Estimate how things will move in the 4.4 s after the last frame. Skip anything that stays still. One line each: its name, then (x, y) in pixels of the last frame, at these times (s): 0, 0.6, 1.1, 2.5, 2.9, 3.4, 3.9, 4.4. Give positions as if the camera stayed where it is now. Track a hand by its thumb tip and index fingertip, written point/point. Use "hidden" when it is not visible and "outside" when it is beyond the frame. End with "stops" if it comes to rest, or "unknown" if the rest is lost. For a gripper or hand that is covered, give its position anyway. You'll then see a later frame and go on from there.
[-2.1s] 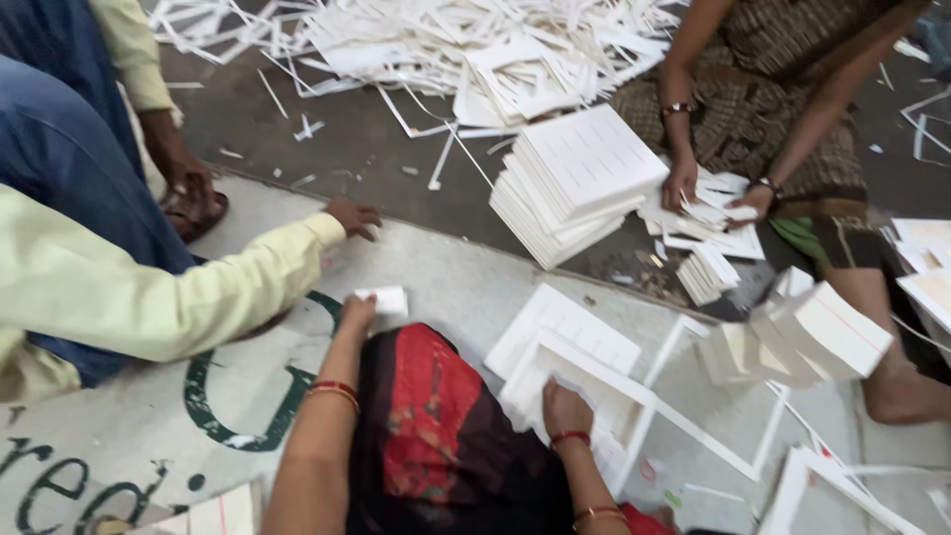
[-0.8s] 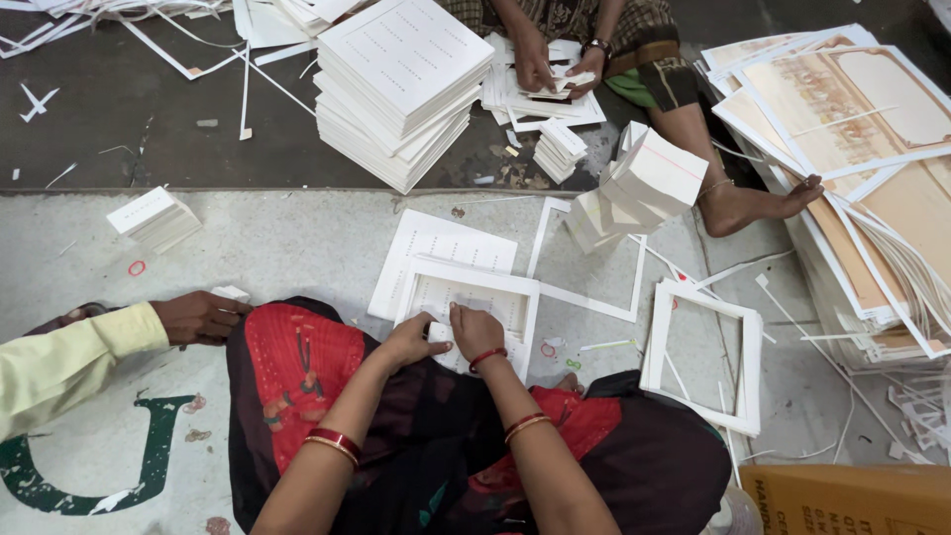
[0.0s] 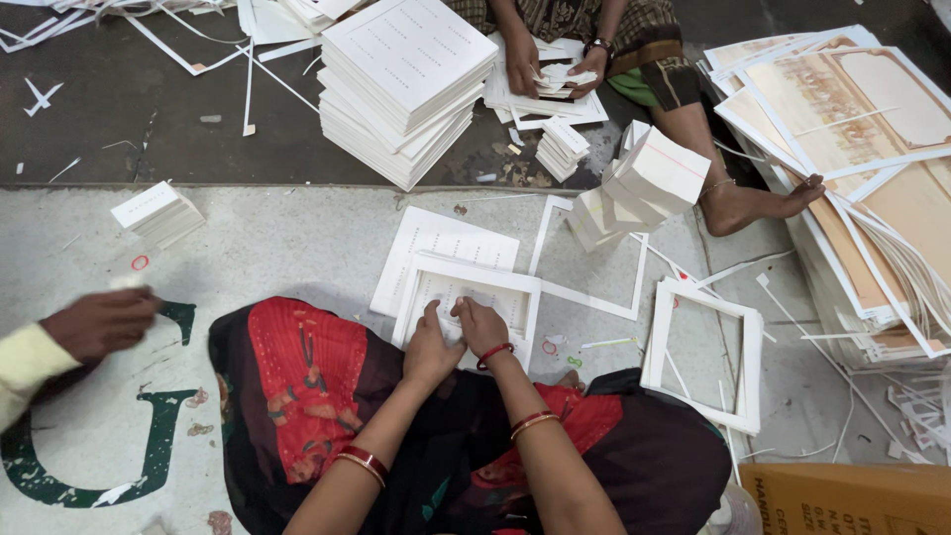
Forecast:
small stack of white cards: (449, 322) (441, 329) (441, 334) (168, 332) (180, 346) stops
left hand: (465, 343)/(434, 299) (451, 337)/(440, 318) (450, 339)/(434, 325) (173, 312)/(124, 315) (440, 351)/(427, 313) (453, 347)/(446, 331) (464, 341)/(458, 324) (465, 350)/(458, 332)
right hand: (461, 299)/(455, 313) (454, 303)/(457, 324) (458, 302)/(461, 323) (454, 297)/(461, 315) (448, 305)/(454, 326) (476, 298)/(473, 313) (472, 308)/(474, 325) (471, 310)/(476, 326)

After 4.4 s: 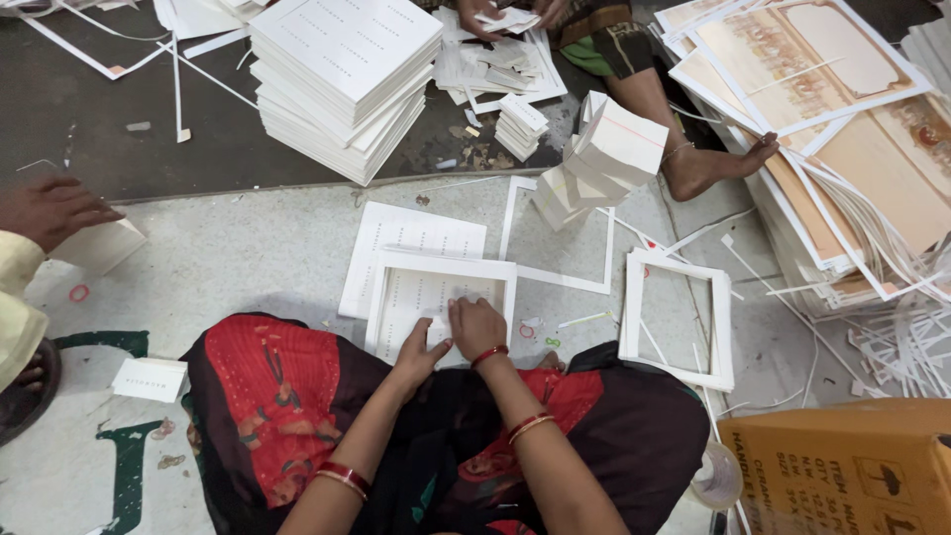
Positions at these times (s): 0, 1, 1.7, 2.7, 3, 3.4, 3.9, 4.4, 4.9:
small stack of white cards: (440, 334) (442, 332) (438, 331) (444, 346) (447, 338) (449, 334) (452, 337) (448, 344) (221, 243)
left hand: (450, 342)/(441, 325) (453, 341)/(433, 317) (449, 334)/(438, 317) (449, 341)/(452, 326) (457, 344)/(440, 324) (459, 339)/(449, 320) (464, 344)/(439, 322) (454, 330)/(454, 314) (231, 240)/(205, 228)
right hand: (450, 302)/(458, 317) (454, 298)/(460, 322) (454, 300)/(461, 323) (457, 296)/(460, 316) (459, 300)/(461, 316) (462, 299)/(463, 313) (466, 297)/(464, 314) (473, 290)/(466, 302) (475, 282)/(466, 292)

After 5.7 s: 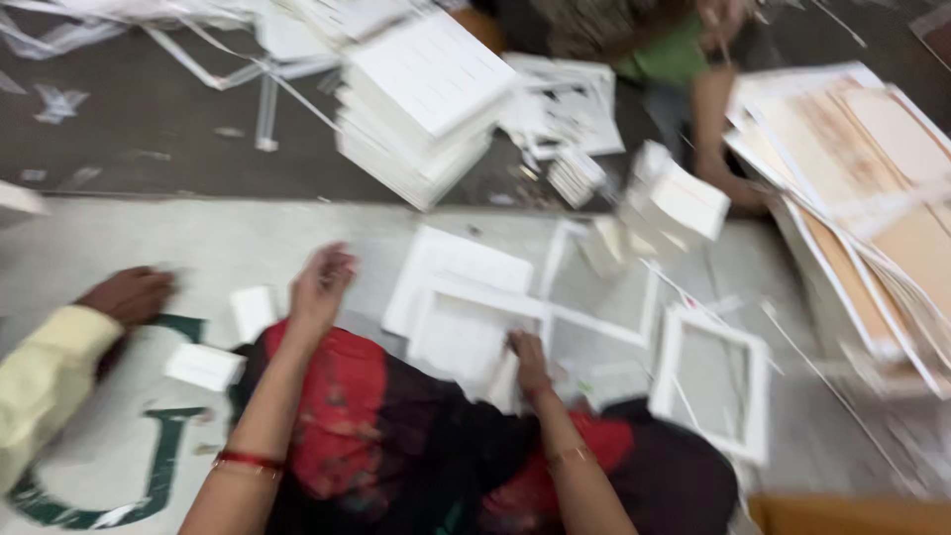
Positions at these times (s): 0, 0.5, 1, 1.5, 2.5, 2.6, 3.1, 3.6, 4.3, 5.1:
small stack of white cards: (504, 379) (558, 378) (484, 412) (489, 382) (490, 417) (490, 408) (478, 389) (375, 256) (331, 282) (331, 282)
left hand: (357, 274)/(349, 252) (485, 366)/(488, 358) (492, 422)/(493, 378) (495, 402)/(493, 373) (460, 380)/(482, 391) (452, 368)/(484, 383) (462, 358)/(478, 351) (381, 237)/(365, 248) (365, 259)/(347, 243) (416, 344)/(404, 326)
right hand: (518, 328)/(506, 326) (594, 336)/(575, 352) (477, 342)/(485, 365) (527, 349)/(523, 341) (525, 386)/(495, 382) (532, 379)/(501, 377) (489, 368)/(493, 353) (535, 334)/(531, 322) (525, 369)/(542, 369) (526, 371)/(563, 348)

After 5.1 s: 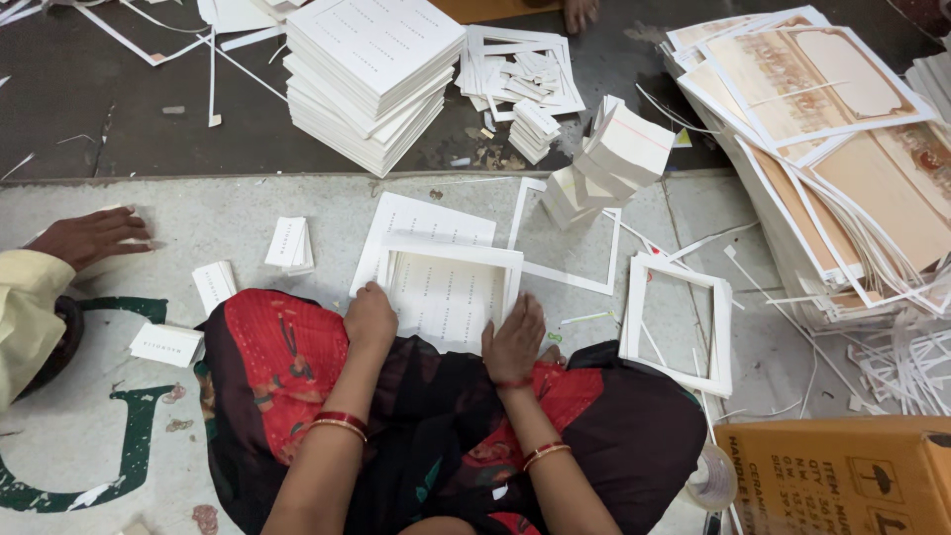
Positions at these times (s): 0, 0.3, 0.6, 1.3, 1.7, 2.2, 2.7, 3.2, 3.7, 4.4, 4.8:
thin stack of white cards: hidden hidden hidden (430, 318) (459, 346) (448, 331) (434, 300) (371, 270) (365, 279) (438, 339) (443, 358)
left hand: (386, 307)/(372, 292) (384, 311)/(371, 284) (407, 306)/(406, 282) (413, 332)/(427, 301) (448, 357)/(450, 343) (431, 315)/(444, 309) (429, 299)/(430, 287) (366, 267)/(377, 256) (364, 273)/(369, 261) (452, 341)/(461, 333) (458, 355)/(459, 328)
right hand: (492, 322)/(525, 296) (446, 327)/(448, 292) (438, 330)/(440, 298) (446, 332)/(438, 320) (479, 346)/(472, 337) (472, 316)/(469, 307) (457, 293)/(455, 276) (487, 355)/(492, 303) (495, 328)/(498, 314) (441, 359)/(449, 294) (428, 386)/(434, 310)

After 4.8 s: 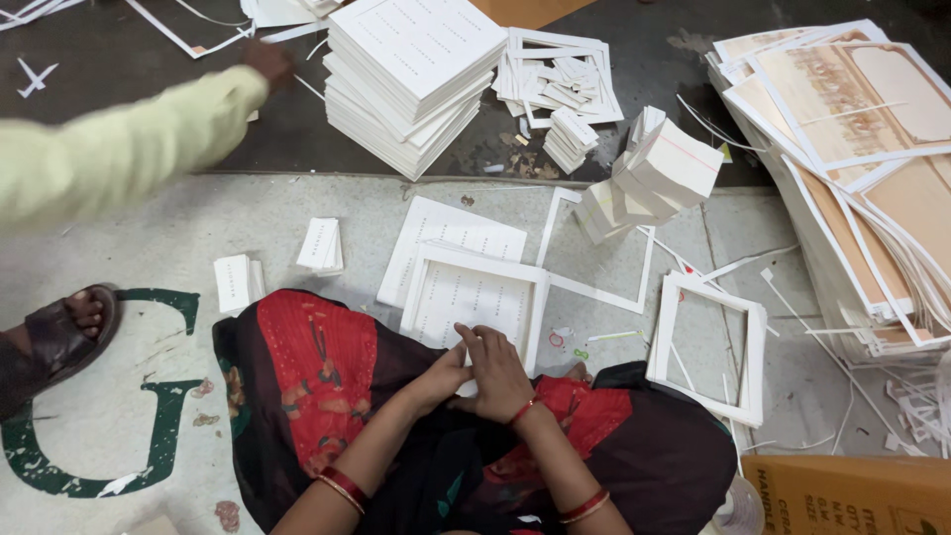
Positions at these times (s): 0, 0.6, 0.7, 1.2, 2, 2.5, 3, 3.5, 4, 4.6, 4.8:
thin stack of white cards: (467, 372) (176, 311) (194, 351) (207, 373) stops
stack of white die-cut paper frames: (474, 305) (474, 305) (474, 305) (477, 309) (479, 310) (477, 308) (474, 307) (467, 368) (459, 373) (751, 310) (851, 398)
left hand: (481, 369)/(483, 340) (184, 324)/(151, 316) (198, 349)/(166, 342) (337, 285)/(317, 260) (438, 276)/(437, 263) (436, 268)/(437, 256) (400, 243)/(442, 258) (448, 282)/(450, 277) (444, 298)/(445, 283) (437, 304)/(435, 286) (431, 305)/(432, 292)
right hand: (452, 400)/(461, 324) (527, 311)/(566, 304) (519, 308)/(545, 304) (524, 311)/(531, 306) (527, 297)/(558, 277) (544, 291)/(560, 269) (552, 315)/(560, 293) (521, 393)/(558, 367) (536, 424)/(533, 398) (811, 400)/(787, 393) (862, 472)/(849, 476)

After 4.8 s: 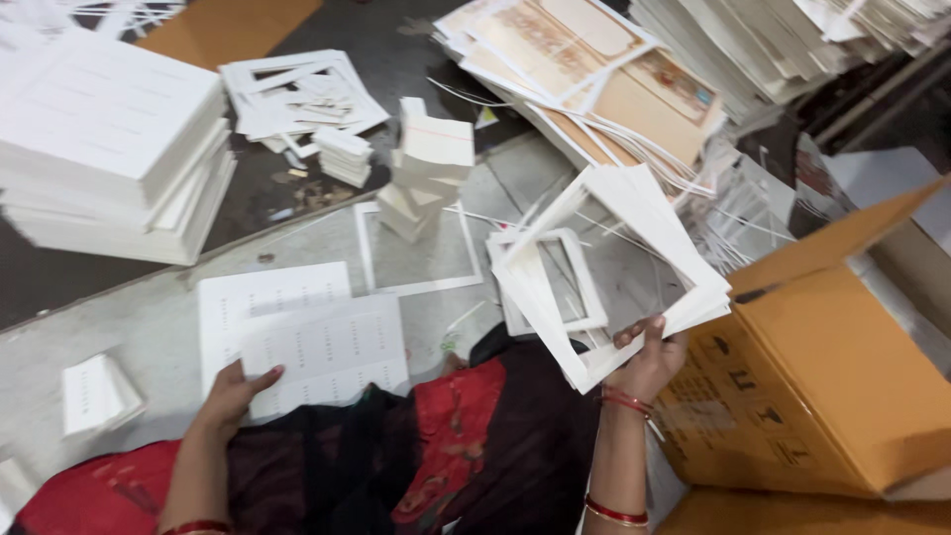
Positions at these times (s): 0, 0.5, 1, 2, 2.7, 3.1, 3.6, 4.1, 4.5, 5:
stack of white die-cut paper frames: (612, 276) (610, 204) (555, 276) (544, 280) stops
thin bunch of printed white sheets: (322, 358) (314, 360) (318, 361) (326, 353) (335, 349) stops
thin stack of white cards: hidden hidden hidden hidden hidden hidden hidden hidden (270, 381) (270, 405)
left hand: (281, 372)/(277, 358) (274, 375)/(265, 369) (275, 376)/(270, 365) (283, 343)/(290, 344) (269, 335)/(277, 343) (252, 332)/(278, 332) (252, 332)/(289, 332) (247, 333)/(277, 329) (244, 332)/(278, 344) (248, 330)/(262, 368)
right hand: (659, 318)/(654, 326) (606, 266)/(630, 259) (587, 303)/(579, 309) (330, 305)/(331, 294) (317, 303)/(337, 312) (316, 312)/(321, 299) (289, 356)/(291, 329) (262, 366)/(285, 338) (257, 377)/(272, 356) (269, 413)/(289, 399)

